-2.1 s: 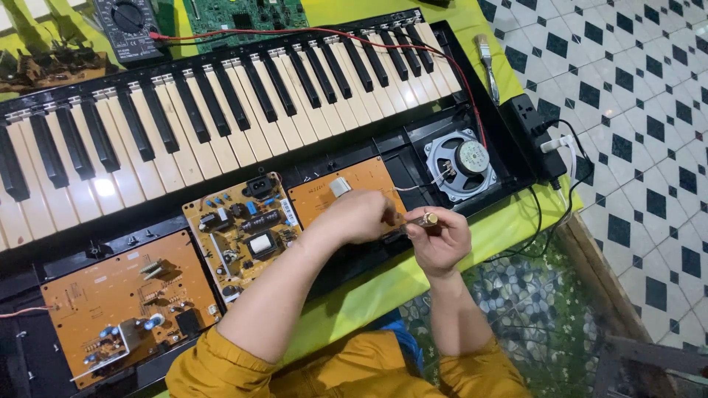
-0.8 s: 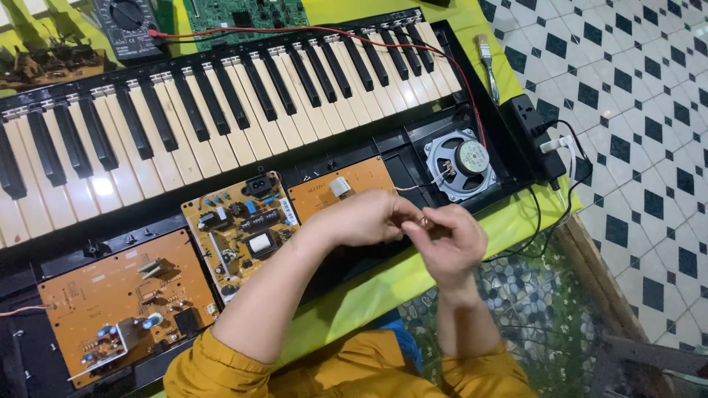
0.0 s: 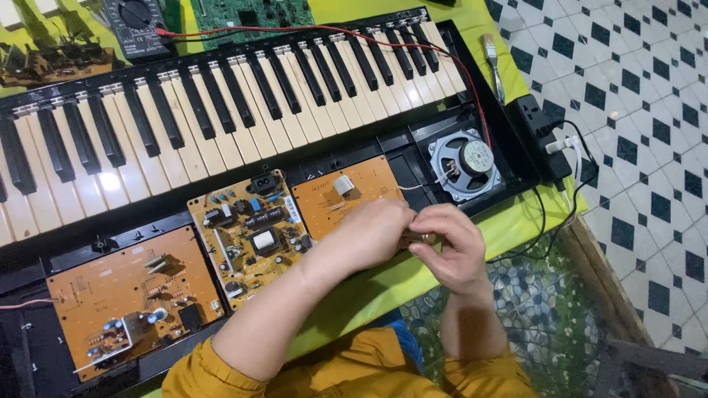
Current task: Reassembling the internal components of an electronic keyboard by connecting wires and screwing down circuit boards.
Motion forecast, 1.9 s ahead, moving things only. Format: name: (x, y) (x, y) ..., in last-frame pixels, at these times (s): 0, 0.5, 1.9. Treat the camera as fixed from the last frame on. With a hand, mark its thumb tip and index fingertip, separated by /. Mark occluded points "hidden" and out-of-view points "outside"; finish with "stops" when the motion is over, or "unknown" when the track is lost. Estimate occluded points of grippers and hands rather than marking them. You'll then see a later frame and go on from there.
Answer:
left hand: (405, 243)/(403, 241) (411, 245)/(405, 236) (416, 252)/(406, 236)

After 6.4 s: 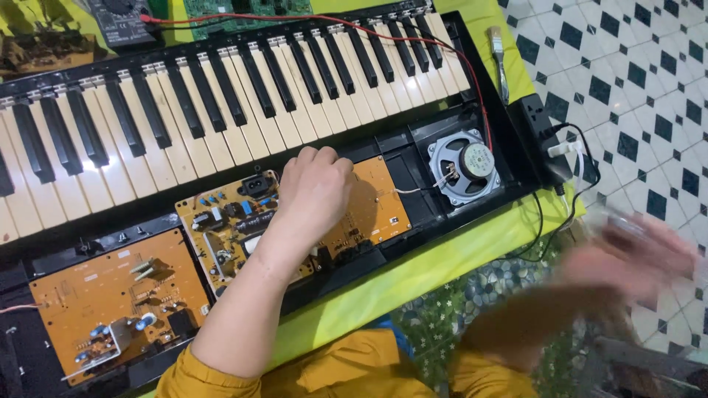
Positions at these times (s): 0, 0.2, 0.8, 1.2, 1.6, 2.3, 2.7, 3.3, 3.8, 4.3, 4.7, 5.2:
clear-handled tester screwdriver with brass cap: (622, 224) (530, 192) (524, 191) (524, 195) (524, 195) (471, 190) (389, 180) (408, 167) (406, 167) (405, 168) (398, 168) (390, 172)
left hand: (343, 173)/(339, 179) (337, 173)/(334, 176) (262, 162)/(287, 164) (292, 173)/(305, 184) (309, 169)/(313, 180) (336, 206)/(338, 204) (323, 202)/(331, 201) (340, 165)/(340, 165) (339, 164)/(340, 163) (338, 164)/(339, 164) (332, 166)/(336, 160) (338, 192)/(335, 188)
right hand: (670, 265)/(664, 233) (549, 192)/(551, 193) (535, 191)/(549, 197) (531, 193)/(544, 200) (530, 194)/(542, 200) (479, 192)/(482, 186) (391, 182)/(390, 177) (424, 162)/(424, 159) (421, 163)/(421, 159) (419, 164)/(420, 159) (406, 164)/(408, 161) (392, 170)/(394, 165)

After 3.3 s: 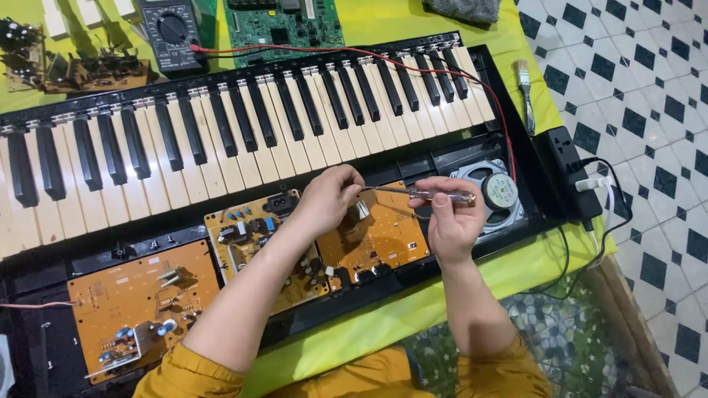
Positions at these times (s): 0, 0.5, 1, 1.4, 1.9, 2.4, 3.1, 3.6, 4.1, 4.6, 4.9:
clear-handled tester screwdriver with brass cap: (426, 193) (425, 194) (423, 195) (416, 194) (408, 197) (402, 198) (399, 198) (390, 178) (384, 170) (391, 174) (394, 177)
left hand: (360, 188)/(360, 187) (359, 187)/(360, 185) (358, 187)/(359, 187) (352, 188)/(356, 182) (356, 214)/(353, 210) (357, 216)/(354, 212) (359, 199)/(362, 195) (355, 197)/(358, 199) (357, 196)/(360, 198) (357, 195)/(363, 196) (354, 197)/(365, 190)
right hand: (443, 190)/(443, 186) (440, 190)/(439, 187) (437, 191)/(439, 187) (424, 191)/(427, 188) (410, 196)/(412, 191) (402, 198)/(404, 191) (401, 198)/(401, 191) (385, 182)/(379, 167) (376, 183)/(377, 162) (372, 185)/(384, 159) (365, 186)/(377, 173)

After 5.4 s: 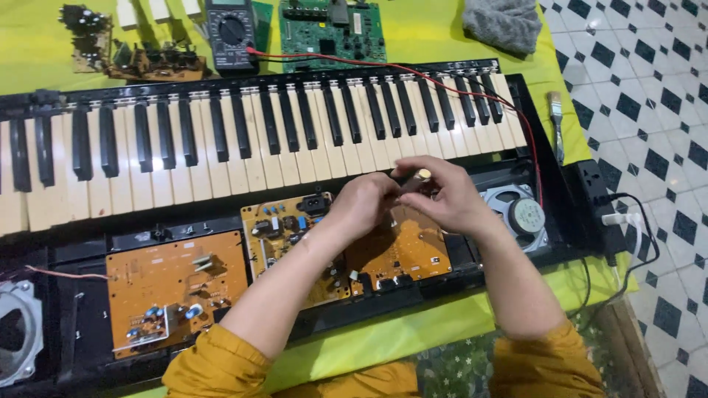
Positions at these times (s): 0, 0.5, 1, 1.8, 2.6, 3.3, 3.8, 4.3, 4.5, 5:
clear-handled tester screwdriver with brass cap: (412, 182) (403, 181) (399, 184) (403, 190) (400, 186) (394, 193) (410, 180) (400, 177) (400, 178) (395, 191)
left hand: (395, 210)/(399, 202) (395, 202)/(395, 192) (402, 208)/(403, 192) (407, 207)/(401, 192) (397, 206)/(393, 196) (397, 208)/(390, 202) (333, 198)/(343, 198) (333, 196)/(339, 199) (333, 195)/(340, 198) (327, 204)/(328, 204)
right hand: (402, 192)/(399, 162) (387, 182)/(401, 180) (385, 186)/(399, 178) (388, 197)/(396, 182) (384, 188)/(395, 174) (387, 195)/(390, 182) (393, 185)/(398, 173) (392, 175)/(391, 174) (392, 175)/(393, 172) (385, 191)/(388, 185)

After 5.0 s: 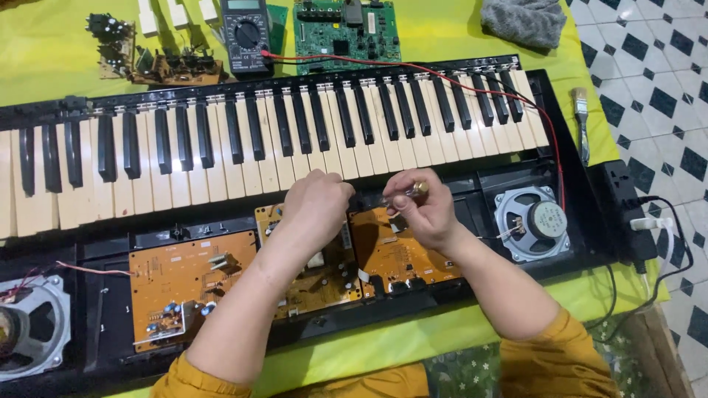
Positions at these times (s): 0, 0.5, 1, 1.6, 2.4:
clear-handled tester screwdriver with brass cap: (407, 193) (397, 197) (393, 200) (391, 201) (393, 207)
left hand: (339, 206)/(340, 206) (342, 204)/(338, 202) (347, 207)/(341, 204) (353, 208)/(344, 215) (346, 209)/(348, 213)
right hand: (396, 193)/(400, 187) (388, 199)/(393, 193) (381, 200)/(387, 193) (382, 203)/(387, 196) (386, 216)/(387, 203)

